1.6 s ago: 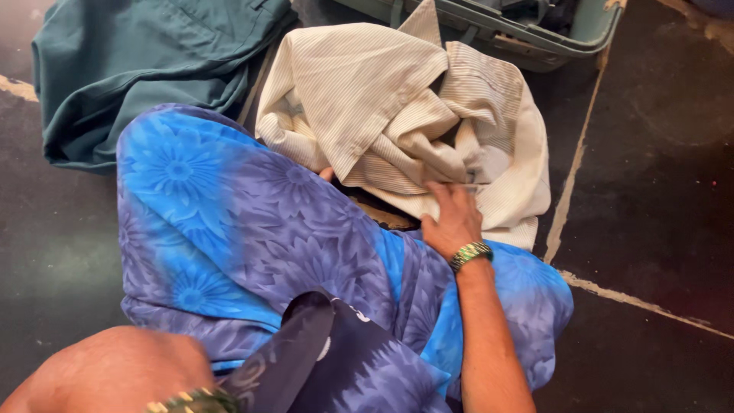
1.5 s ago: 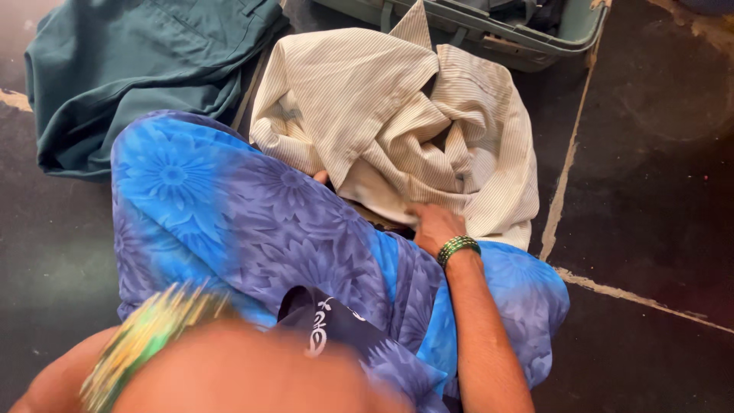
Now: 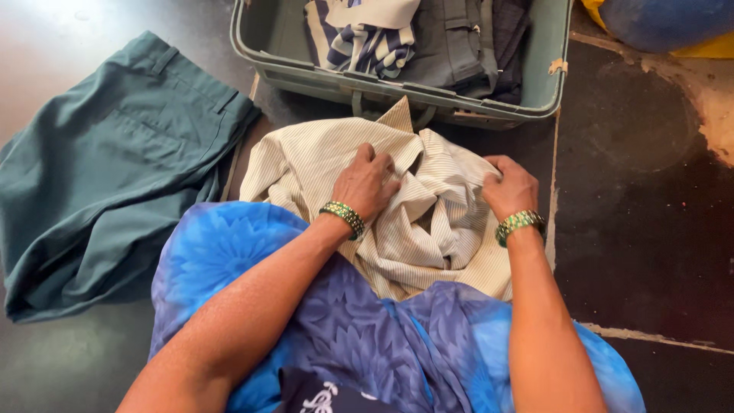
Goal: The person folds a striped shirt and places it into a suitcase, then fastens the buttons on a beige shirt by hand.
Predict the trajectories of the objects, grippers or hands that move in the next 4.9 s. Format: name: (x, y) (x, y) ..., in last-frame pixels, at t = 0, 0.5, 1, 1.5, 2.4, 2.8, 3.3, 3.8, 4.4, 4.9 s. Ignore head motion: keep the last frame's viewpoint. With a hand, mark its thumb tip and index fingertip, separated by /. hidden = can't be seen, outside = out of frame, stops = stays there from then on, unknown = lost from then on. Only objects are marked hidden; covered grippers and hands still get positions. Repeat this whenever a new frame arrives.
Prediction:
left hand: (398, 185)/(388, 169) (397, 184)/(392, 179) (390, 184)/(390, 183) (368, 214)/(377, 210) (383, 214)/(386, 209) (391, 215)/(395, 217) (396, 214)/(401, 213) (398, 217)/(399, 212) stops
right hand: (489, 167)/(493, 156) (443, 210)/(447, 211) (441, 187)/(447, 180) (428, 215)/(429, 213) (409, 223)/(411, 216) (397, 228)/(407, 220) (418, 218)/(407, 215) (414, 217)/(410, 224) (417, 213)/(419, 216) (410, 213)/(416, 216)

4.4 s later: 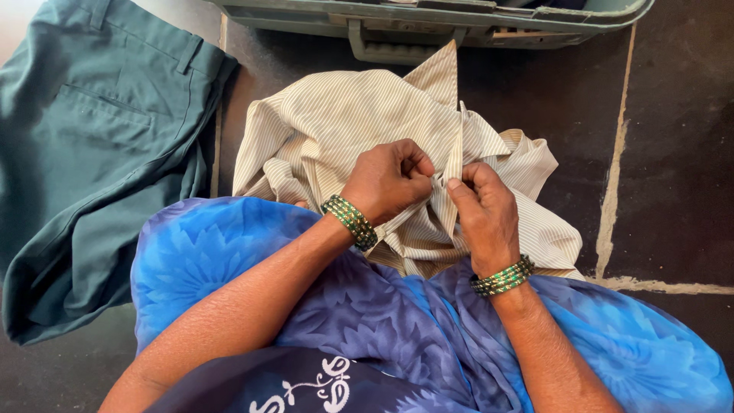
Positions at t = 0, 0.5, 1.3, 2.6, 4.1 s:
left hand: (427, 185)/(426, 175) (429, 187)/(424, 177) (431, 183)/(431, 174) (426, 173)/(418, 167) (465, 192)/(462, 182)
right hand: (451, 183)/(453, 185) (442, 183)/(449, 186) (460, 179)/(448, 177) (437, 185)/(448, 173) (502, 186)/(502, 171)

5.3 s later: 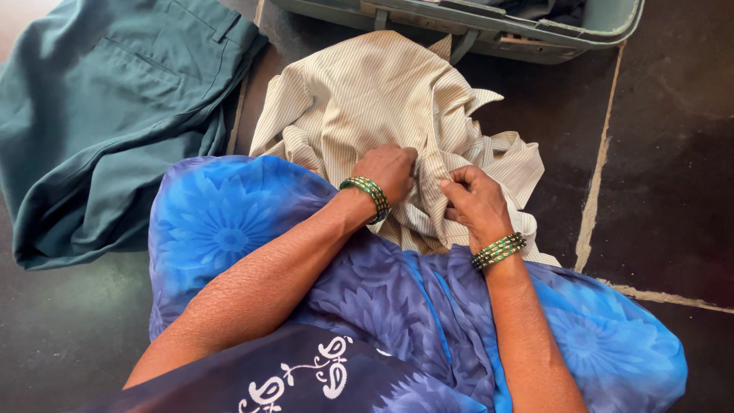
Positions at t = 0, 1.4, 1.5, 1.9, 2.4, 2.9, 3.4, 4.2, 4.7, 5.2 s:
left hand: (408, 176)/(407, 165) (429, 179)/(421, 176) (431, 180)/(421, 177) (431, 179)/(422, 178) (429, 180)/(423, 175) (431, 169)/(425, 173) (427, 169)/(416, 170) (432, 173)/(418, 170) (428, 141)/(424, 132) (411, 81)/(409, 69)
right hand: (443, 183)/(445, 183) (441, 180)/(448, 176) (441, 180)/(449, 175) (439, 176)/(447, 173) (460, 174)/(448, 177) (441, 179)/(448, 172) (438, 176)/(444, 169) (440, 174)/(444, 170) (465, 152)/(463, 146) (469, 162)/(476, 153)

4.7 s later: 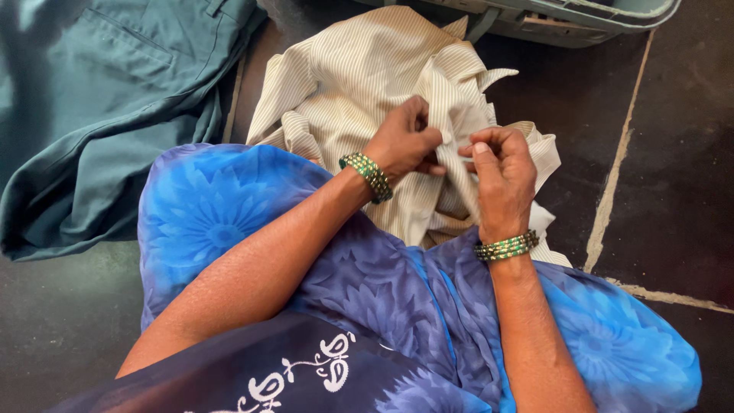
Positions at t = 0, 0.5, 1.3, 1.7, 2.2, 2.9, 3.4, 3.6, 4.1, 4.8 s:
beige striped shirt: (404, 120) (410, 119) (408, 118) (408, 119) (406, 118) (408, 121) (408, 126) (409, 131) (414, 138) (412, 141)
left hand: (441, 133)/(438, 123) (426, 68)/(425, 56) (464, 126)/(459, 135) (459, 120)/(454, 129) (434, 171)/(433, 160) (434, 166)/(436, 155) (441, 175)/(430, 164) (444, 194)/(441, 188) (432, 216)/(435, 209) (436, 225)/(435, 214)
right hand: (480, 146)/(478, 140) (483, 156)/(492, 147) (518, 146)/(530, 134) (464, 170)/(487, 154) (479, 167)/(475, 160) (454, 185)/(458, 173) (460, 183)/(464, 174) (450, 199)/(458, 188) (458, 220)/(454, 217) (447, 229)/(448, 221)

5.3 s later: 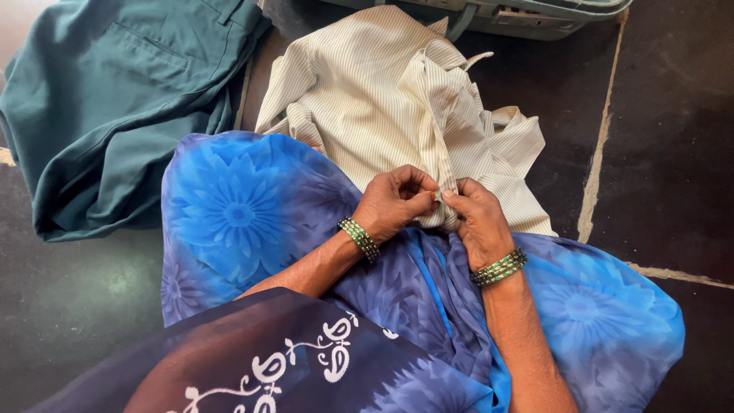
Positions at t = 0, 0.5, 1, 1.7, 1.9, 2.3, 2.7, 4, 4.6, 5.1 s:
left hand: (432, 196)/(432, 189) (432, 196)/(427, 191) (431, 183)/(426, 190) (422, 186)/(409, 186) (422, 189)/(408, 191) (428, 187)/(413, 189) (404, 121)/(396, 125) (447, 134)/(433, 148) (419, 164)/(416, 155) (428, 178)/(430, 155)
right hand: (448, 190)/(442, 191) (444, 196)/(442, 193) (440, 194)/(446, 186) (436, 193)/(442, 185) (434, 190)/(442, 185) (441, 187)/(439, 185) (478, 175)/(474, 169) (473, 161)/(480, 151) (450, 162)/(457, 162) (442, 170)/(447, 170)

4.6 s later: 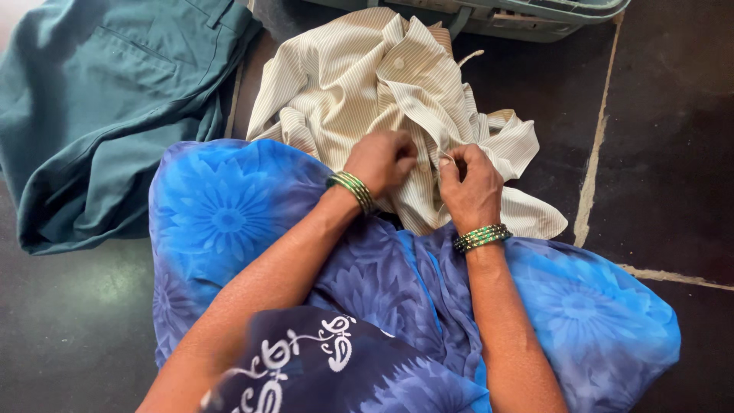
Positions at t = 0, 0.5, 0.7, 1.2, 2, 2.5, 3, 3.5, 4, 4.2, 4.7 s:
left hand: (414, 161)/(411, 153) (424, 176)/(425, 153) (425, 175)/(425, 157) (424, 167)/(430, 160) (434, 166)/(430, 160) (431, 168)/(431, 164) (431, 170)/(429, 165) (430, 163)/(421, 166) (428, 160)/(414, 160) (429, 165)/(420, 160) (411, 125)/(410, 122)
right hand: (445, 160)/(452, 160) (438, 169)/(443, 168) (440, 167)/(441, 165) (443, 165)/(443, 165) (441, 166)/(445, 160) (444, 167)/(444, 160) (440, 170)/(443, 168) (440, 170)/(448, 164) (437, 168)/(444, 163) (443, 168)/(444, 168) (465, 157)/(464, 152)

